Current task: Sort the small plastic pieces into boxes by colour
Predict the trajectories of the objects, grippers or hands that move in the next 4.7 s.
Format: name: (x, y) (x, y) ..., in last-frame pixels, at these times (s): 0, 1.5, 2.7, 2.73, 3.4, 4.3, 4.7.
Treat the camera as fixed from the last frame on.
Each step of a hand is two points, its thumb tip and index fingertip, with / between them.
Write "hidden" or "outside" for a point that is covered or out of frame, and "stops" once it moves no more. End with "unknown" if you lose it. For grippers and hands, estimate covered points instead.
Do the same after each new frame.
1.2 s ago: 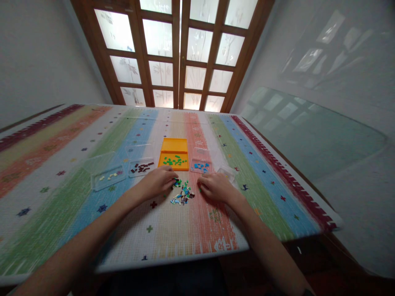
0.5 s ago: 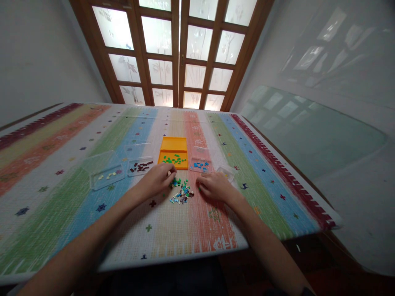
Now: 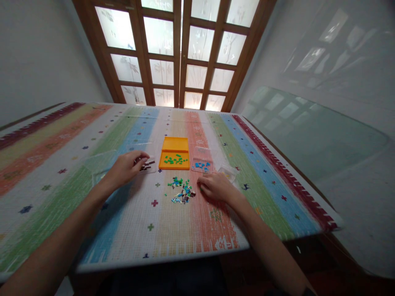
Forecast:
small brown plastic piece: hidden (172, 177) (147, 163) (147, 163) hidden hidden hidden
left hand: (147, 160)/(149, 161) (171, 178)/(172, 180) (148, 163)/(148, 167) (149, 163)/(148, 167) (163, 172)/(163, 175) (163, 181)/(160, 187) (163, 181)/(160, 187)
right hand: (203, 185)/(202, 187) (202, 185)/(202, 189) (202, 186)/(202, 189) (202, 186)/(202, 189) (199, 184)/(197, 188) (185, 182)/(181, 185) (187, 181)/(183, 182)

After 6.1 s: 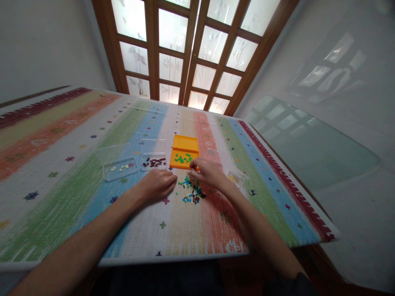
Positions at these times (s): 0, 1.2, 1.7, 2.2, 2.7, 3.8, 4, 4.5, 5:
small green plastic piece: (191, 169) (182, 153) hidden hidden hidden hidden hidden hidden hidden
small green plastic piece: hidden hidden hidden (186, 181) (187, 178) (191, 156) hidden hidden hidden
right hand: (191, 170)/(190, 170) (184, 152)/(180, 153) (186, 153)/(182, 154) (191, 178)/(184, 181) (190, 178)/(187, 179) (193, 158)/(188, 158) (196, 162)/(192, 164) (201, 183)/(197, 183) (200, 182)/(196, 183)

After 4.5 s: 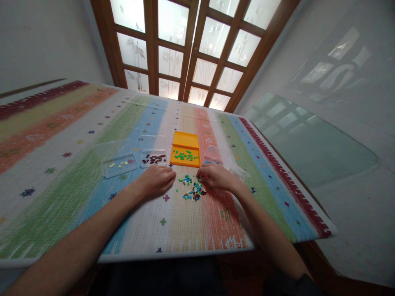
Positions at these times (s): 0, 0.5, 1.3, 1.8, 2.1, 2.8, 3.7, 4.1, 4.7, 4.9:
small green plastic piece: hidden hidden (197, 177) (198, 178) (197, 178) (197, 179) (196, 168) (195, 158) (193, 157) hidden
small green plastic piece: hidden hidden hidden hidden (180, 180) (182, 178) (177, 165) (179, 157) (180, 156) hidden
left hand: (172, 179)/(169, 184) (173, 179)/(169, 184) (178, 180)/(174, 184) (182, 183)/(180, 185) (179, 182)/(181, 184) (179, 179)/(183, 180) (175, 166)/(179, 165) (176, 161)/(181, 161) stops
right hand: (202, 180)/(197, 180) (201, 179)/(196, 181) (203, 181)/(198, 178) (203, 184)/(198, 180) (203, 182)/(198, 181) (202, 182)/(198, 181) (198, 172)/(196, 170) (198, 161)/(194, 160) stops

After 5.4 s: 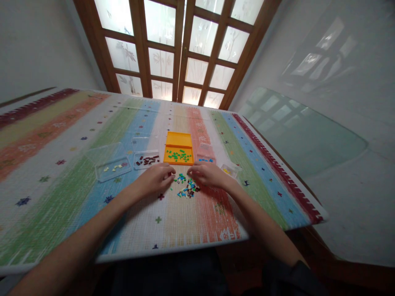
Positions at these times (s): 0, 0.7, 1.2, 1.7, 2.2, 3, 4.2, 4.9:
small green plastic piece: hidden (175, 179) (171, 159) (172, 154) hidden hidden hidden hidden
small green plastic piece: hidden hidden hidden hidden hidden (181, 175) (178, 161) hidden
left hand: (173, 176)/(175, 179) (174, 182)/(174, 185) (170, 160)/(170, 161) (171, 155)/(171, 159) (176, 175)/(177, 177) (179, 175)/(182, 177) (177, 165)/(178, 167) (181, 177)/(184, 180)
right hand: (192, 174)/(189, 176) (186, 161)/(184, 160) (187, 166)/(185, 164) (192, 175)/(189, 177) (193, 177)/(187, 179) (195, 179)/(190, 182) (192, 163)/(190, 164) (189, 173)/(185, 175)

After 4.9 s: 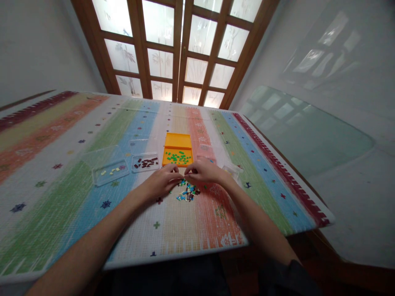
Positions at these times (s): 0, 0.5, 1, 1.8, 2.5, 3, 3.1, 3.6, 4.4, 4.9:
small green plastic piece: (183, 178) (175, 166) (170, 156) hidden hidden hidden hidden hidden hidden hidden
small green plastic piece: hidden (183, 179) (183, 179) (185, 158) hidden hidden hidden hidden hidden hidden
left hand: (180, 180)/(183, 183) (174, 168)/(176, 170) (164, 161)/(171, 159) (163, 194)/(168, 189) (171, 191)/(170, 196) (173, 181)/(173, 185) (173, 180)/(173, 183) (168, 178)/(167, 182) (172, 181)/(172, 184) (172, 177)/(171, 182)
right hand: (188, 175)/(185, 178) (186, 179)/(183, 180) (186, 180)/(183, 181) (186, 161)/(183, 163) (204, 192)/(201, 190) (202, 185)/(204, 187) (201, 182)/(203, 185) (190, 182)/(187, 184) (187, 182)/(187, 179) (187, 180)/(188, 182)

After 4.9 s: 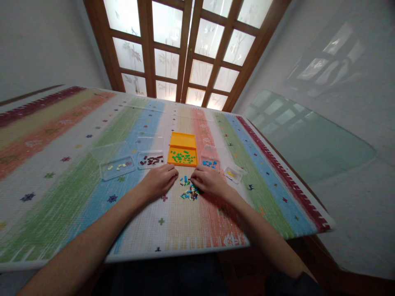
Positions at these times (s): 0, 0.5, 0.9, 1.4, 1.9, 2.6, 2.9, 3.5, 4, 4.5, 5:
small green plastic piece: (191, 180) (191, 178) (191, 165) (187, 156) hidden hidden hidden hidden hidden hidden hidden
small green plastic piece: hidden hidden hidden hidden hidden hidden hidden hidden (189, 179) (185, 156) hidden
left hand: (177, 176)/(175, 180) (177, 175)/(174, 179) (176, 174)/(174, 178) (175, 172)/(175, 174) (174, 158)/(174, 161) (177, 172)/(177, 174) (182, 183)/(184, 186) (186, 184)/(183, 188) (183, 181)/(181, 185) (173, 171)/(174, 173) (173, 170)/(177, 170)
right hand: (191, 179)/(192, 181) (191, 179)/(191, 181) (191, 168)/(190, 168) (187, 159)/(184, 161) (197, 166)/(192, 165) (194, 179)/(190, 181) (194, 182)/(188, 184) (188, 185)/(188, 184) (191, 179)/(190, 180) (187, 160)/(185, 163) (188, 172)/(188, 176)

